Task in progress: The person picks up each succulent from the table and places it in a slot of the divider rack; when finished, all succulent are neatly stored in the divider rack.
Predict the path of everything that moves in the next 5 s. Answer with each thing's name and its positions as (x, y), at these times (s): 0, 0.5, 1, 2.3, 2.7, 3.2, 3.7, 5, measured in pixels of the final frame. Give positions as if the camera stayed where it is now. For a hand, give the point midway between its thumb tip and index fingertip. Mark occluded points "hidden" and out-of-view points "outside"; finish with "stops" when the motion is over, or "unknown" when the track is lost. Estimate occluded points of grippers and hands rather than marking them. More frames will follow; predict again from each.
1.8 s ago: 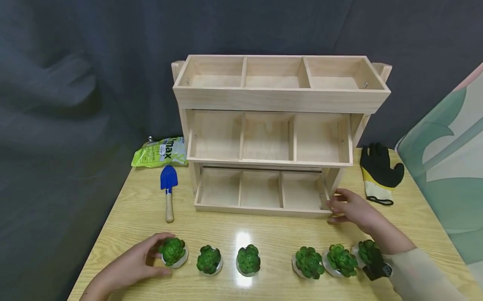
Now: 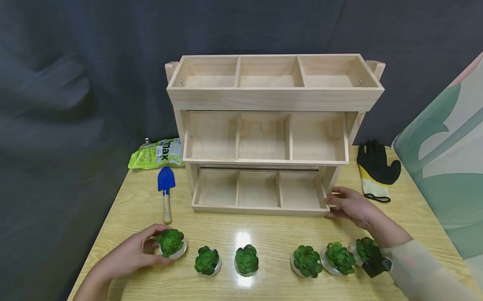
small succulent in white pot: (172, 243) (180, 219) (203, 196) (219, 190) stops
left hand: (178, 243) (186, 220) (208, 199) (221, 190) (224, 191) (227, 192) (221, 186) (215, 261)

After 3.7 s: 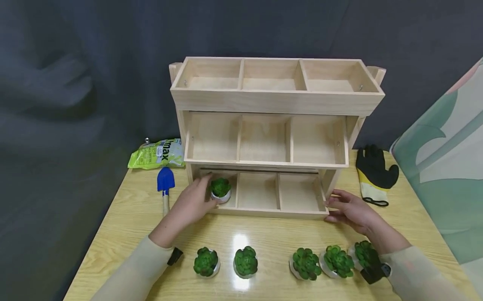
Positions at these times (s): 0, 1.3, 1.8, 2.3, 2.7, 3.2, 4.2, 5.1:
small succulent in white pot: (207, 263) (207, 263) (207, 263) (206, 262) (207, 256) (204, 236) (231, 203) (258, 191)
left hand: (221, 187) (214, 262) (215, 262) (213, 262) (212, 257) (210, 237) (235, 204) (262, 191)

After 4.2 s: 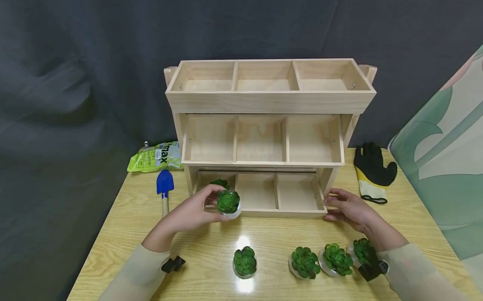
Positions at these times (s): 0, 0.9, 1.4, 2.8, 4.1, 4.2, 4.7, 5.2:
small succulent in white pot: (229, 203) (255, 191) (261, 192) stops
left hand: (233, 204) (259, 191) (267, 192) (262, 191) (235, 245) (237, 249) (247, 260) (251, 262)

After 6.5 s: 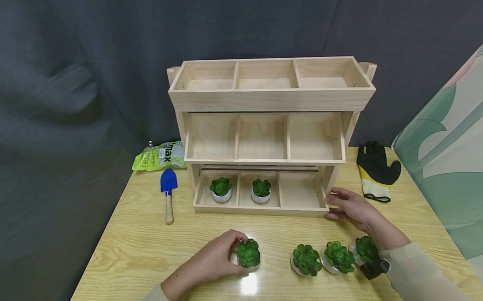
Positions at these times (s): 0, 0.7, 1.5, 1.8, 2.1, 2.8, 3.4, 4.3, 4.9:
small succulent in white pot: (248, 254) (258, 237) (282, 207) (291, 194) (298, 190) (305, 190) stops
left hand: (255, 257) (264, 240) (286, 208) (295, 196) (303, 192) (308, 194) (310, 193) (307, 192) (272, 198)

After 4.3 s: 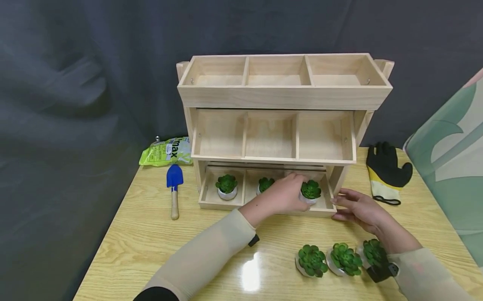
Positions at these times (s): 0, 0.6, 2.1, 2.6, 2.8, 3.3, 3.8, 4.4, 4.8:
left hand: (315, 192) (279, 198) (204, 187) stops
right hand: (340, 194) (340, 194) (341, 194) (341, 194) (340, 194) (341, 194) (348, 191) (381, 199) (391, 211)

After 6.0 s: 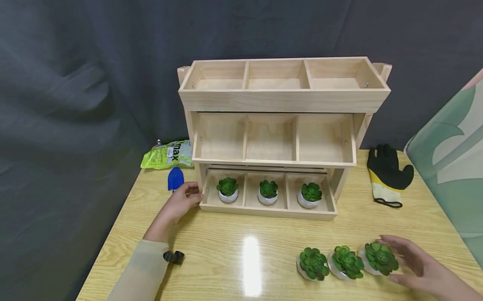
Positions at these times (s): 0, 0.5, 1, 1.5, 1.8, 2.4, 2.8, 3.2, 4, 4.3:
small succulent in white pot: (379, 258) (379, 258) (378, 258) (377, 258) (378, 256) (376, 242) (363, 232) (348, 222) (299, 192) (276, 179)
right hand: (389, 252) (384, 256) (379, 257) (381, 258) (383, 257) (379, 241) (366, 233) (350, 222) (303, 192) (284, 180)

